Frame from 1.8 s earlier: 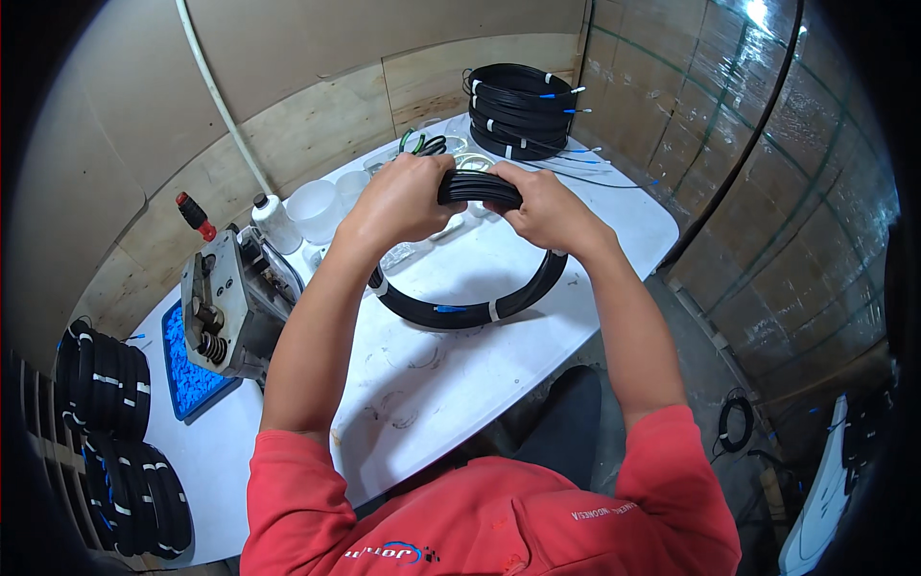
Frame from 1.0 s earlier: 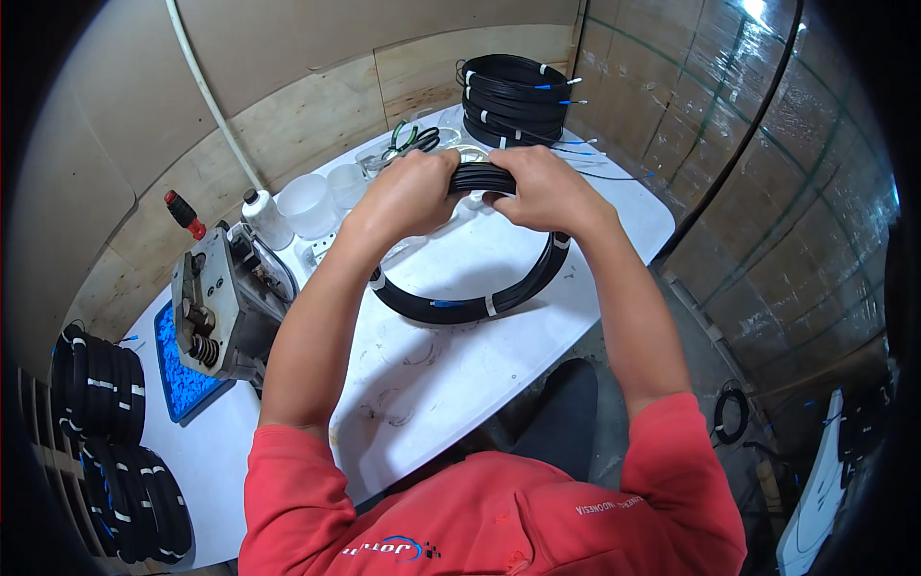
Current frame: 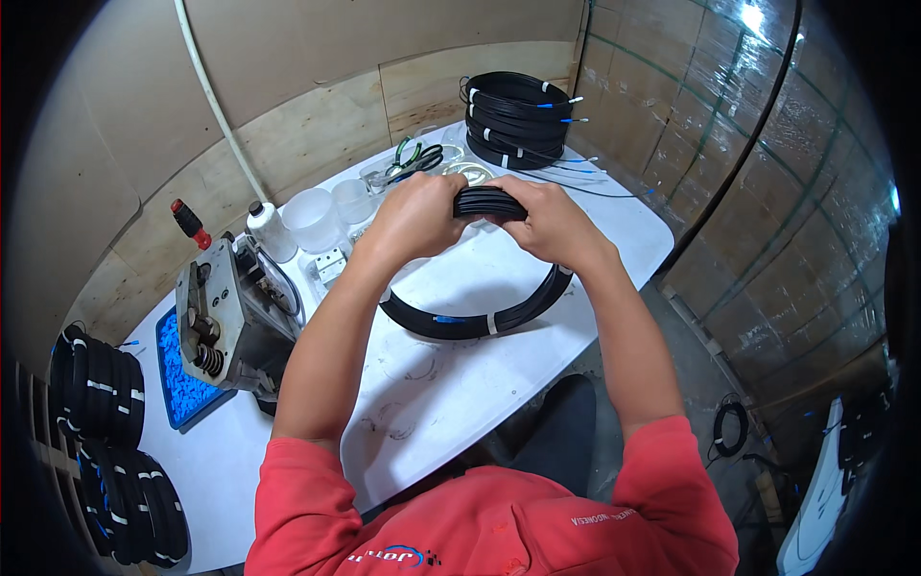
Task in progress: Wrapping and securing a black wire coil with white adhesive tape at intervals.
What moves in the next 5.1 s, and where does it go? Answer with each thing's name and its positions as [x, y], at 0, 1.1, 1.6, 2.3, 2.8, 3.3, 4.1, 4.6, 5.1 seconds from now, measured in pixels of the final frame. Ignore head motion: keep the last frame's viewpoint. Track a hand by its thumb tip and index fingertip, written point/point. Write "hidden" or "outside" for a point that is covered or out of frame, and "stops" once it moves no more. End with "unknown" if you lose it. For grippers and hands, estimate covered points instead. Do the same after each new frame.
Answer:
white tape roll: [471, 174] [471, 174] [471, 174] [478, 162] [476, 168] [484, 196] [487, 192] [475, 173] [476, 175]
left hand: [468, 217]/[456, 203] [461, 216]/[455, 197] [446, 261]/[443, 253] [514, 288]/[468, 247] [477, 204]/[453, 146] [466, 205]/[456, 184] [457, 198]/[447, 193] [472, 206]/[457, 196] [476, 202]/[459, 198]
right hand: [499, 220]/[489, 191] [482, 224]/[488, 185] [501, 194]/[502, 187] [497, 167]/[505, 165] [495, 191]/[493, 156] [496, 205]/[485, 182] [505, 212]/[499, 167] [512, 187]/[525, 156] [512, 191]/[530, 172]

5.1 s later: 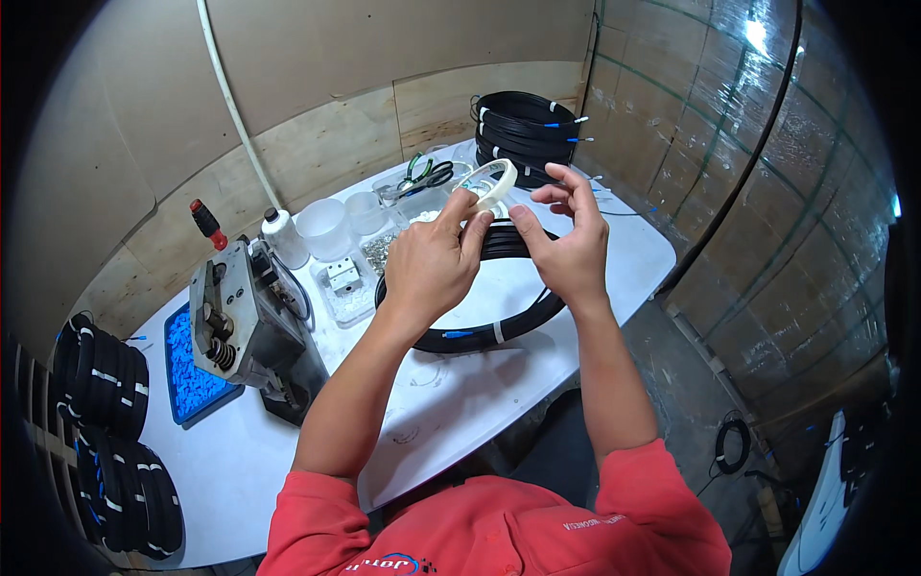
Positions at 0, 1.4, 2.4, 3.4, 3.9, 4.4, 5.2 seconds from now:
white tape roll: [485, 187] [548, 223] [501, 281] [493, 271] [484, 266] [490, 270] [494, 201]
left hand: [485, 216]/[468, 211] [480, 238]/[474, 201] [465, 235]/[465, 214] [465, 232]/[468, 210] [500, 228]/[457, 230] [508, 244]/[458, 239] [501, 264]/[469, 240]
right hand: [518, 206]/[535, 188] [531, 186]/[537, 189] [495, 271]/[492, 259] [487, 267]/[487, 243] [504, 267]/[502, 260] [509, 203]/[514, 243] [479, 210]/[467, 212]

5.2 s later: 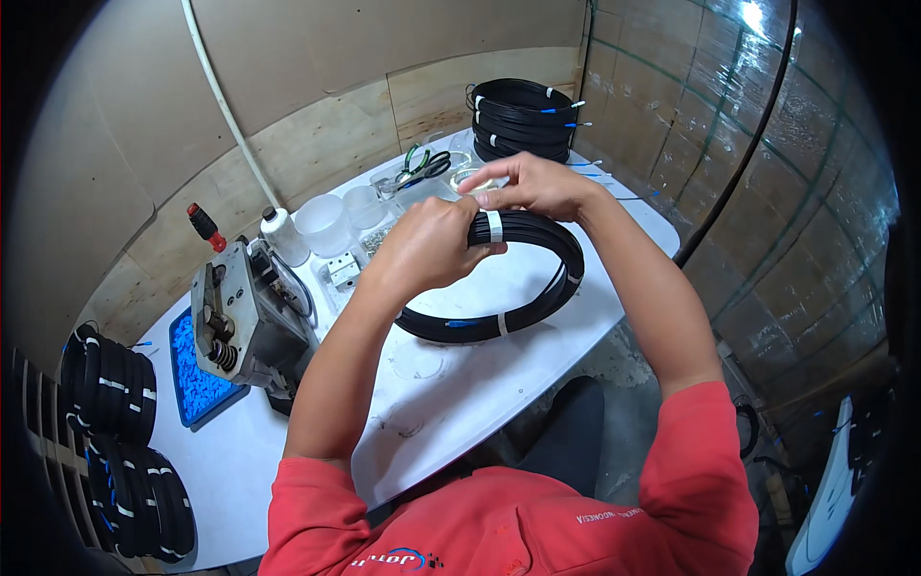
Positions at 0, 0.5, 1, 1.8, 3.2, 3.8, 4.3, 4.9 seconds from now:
white tape roll: [486, 190] [495, 163] [494, 159] [498, 279] [528, 295] [523, 293] [537, 285] [517, 307]
left hand: [499, 253]/[466, 230] [492, 243]/[463, 228] [496, 245]/[467, 233] [465, 237]/[474, 208] [467, 233]/[473, 215] [485, 235]/[481, 214] stops
right hand: [475, 199]/[463, 202] [478, 159]/[477, 147] [482, 134]/[485, 135] [502, 273]/[522, 284] [510, 238]/[500, 249] [508, 230]/[509, 263] [509, 233]/[522, 252] [497, 303]/[509, 307]

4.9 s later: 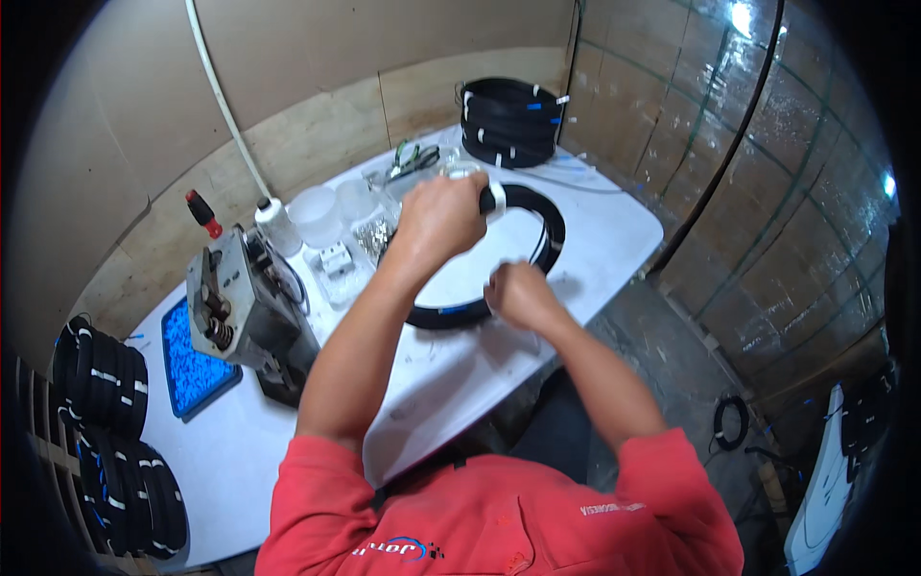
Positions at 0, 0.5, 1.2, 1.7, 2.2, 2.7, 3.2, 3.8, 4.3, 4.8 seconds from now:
black wire coil: [469, 256] [462, 251] [463, 256] [463, 259] [471, 271] [473, 257] [466, 259] [465, 263] [464, 258] [451, 264]
white tape roll: [507, 292] [527, 235] [487, 245] [557, 185] [485, 172] [476, 178] stops
left hand: [477, 215]/[471, 197] [482, 209]/[455, 190] [486, 227]/[460, 194] [485, 226]/[442, 218] [460, 286]/[445, 265] [444, 259]/[445, 245] [457, 228]/[439, 216] [469, 226]/[449, 217] [425, 250]/[416, 229] [440, 220]/[425, 207]
right hand: [488, 288]/[499, 292] [527, 222]/[525, 203] [505, 210]/[500, 183] [559, 201]/[571, 152] [487, 191]/[482, 184] [482, 192]/[478, 183] [508, 233]/[511, 198] [514, 228]/[521, 208] [515, 217]/[525, 198] [503, 219]/[520, 200]

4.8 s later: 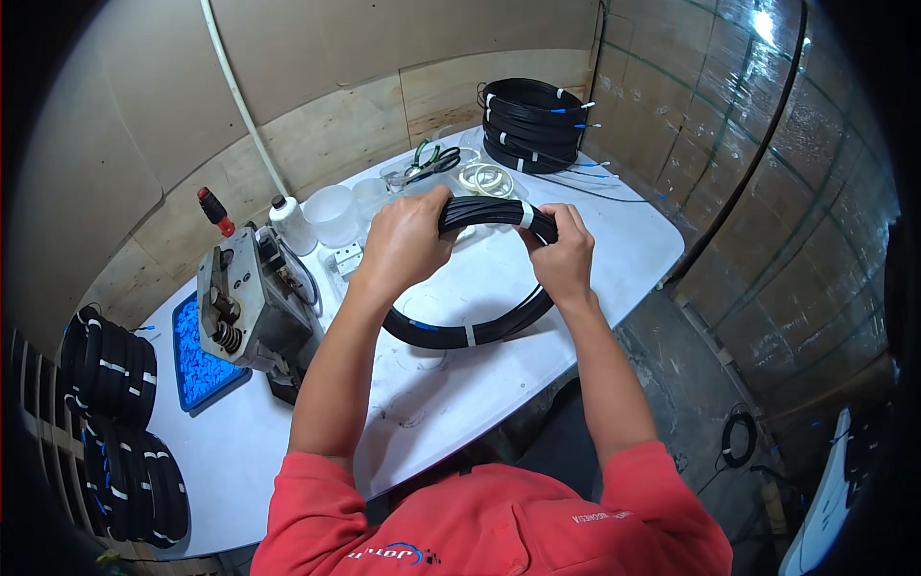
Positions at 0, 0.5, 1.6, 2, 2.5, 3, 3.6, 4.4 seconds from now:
left hand: [454, 229]/[439, 215] [463, 232]/[446, 219] [464, 234]/[441, 226] [465, 241]/[439, 229] [459, 241]/[434, 224] [449, 236]/[429, 224] [405, 253]/[397, 253] [396, 250]/[393, 261]
right hand: [520, 229]/[538, 209] [520, 234]/[534, 221] [521, 244]/[533, 230] [522, 249]/[533, 231] [518, 245]/[528, 226] [512, 244]/[522, 222] [536, 248]/[546, 250] [532, 246]/[538, 247]

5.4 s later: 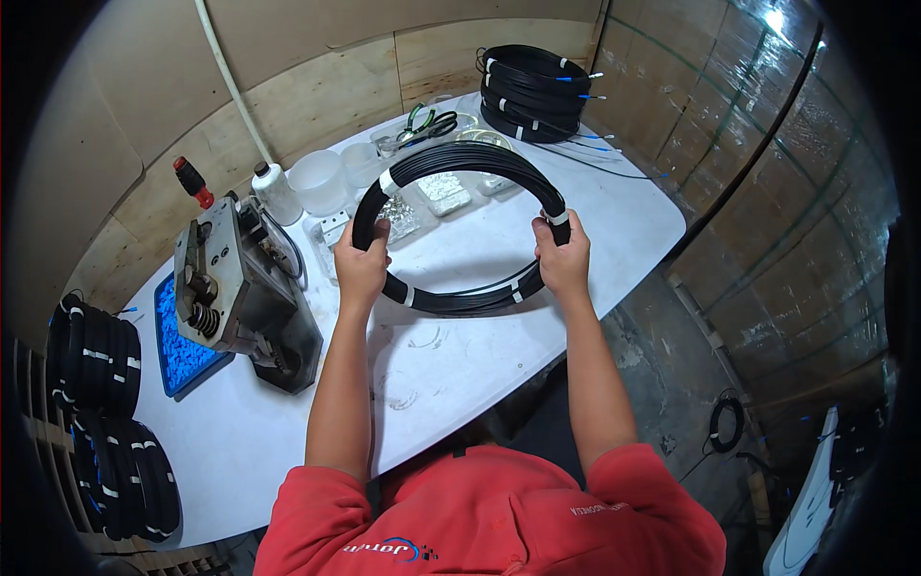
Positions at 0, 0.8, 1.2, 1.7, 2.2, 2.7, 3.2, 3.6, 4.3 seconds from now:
black wire coil: [460, 229] [447, 251] [431, 244] [442, 258] [461, 249] [468, 244] [469, 243] [469, 245] [474, 250]
left hand: [386, 220]/[383, 229] [452, 217]/[429, 190] [372, 219]/[358, 225] [376, 239]/[370, 247] [403, 227]/[391, 212] [402, 254]/[397, 266] [408, 266]/[408, 280] [410, 270]/[409, 284] [415, 293]/[389, 241]
right hand: [532, 218]/[540, 220] [517, 238]/[527, 232] [498, 247]/[512, 232] [505, 236]/[512, 241] [531, 238]/[537, 242] [537, 252]/[540, 259] [540, 260]/[544, 259] [539, 260]/[543, 259] [552, 255]/[570, 236]

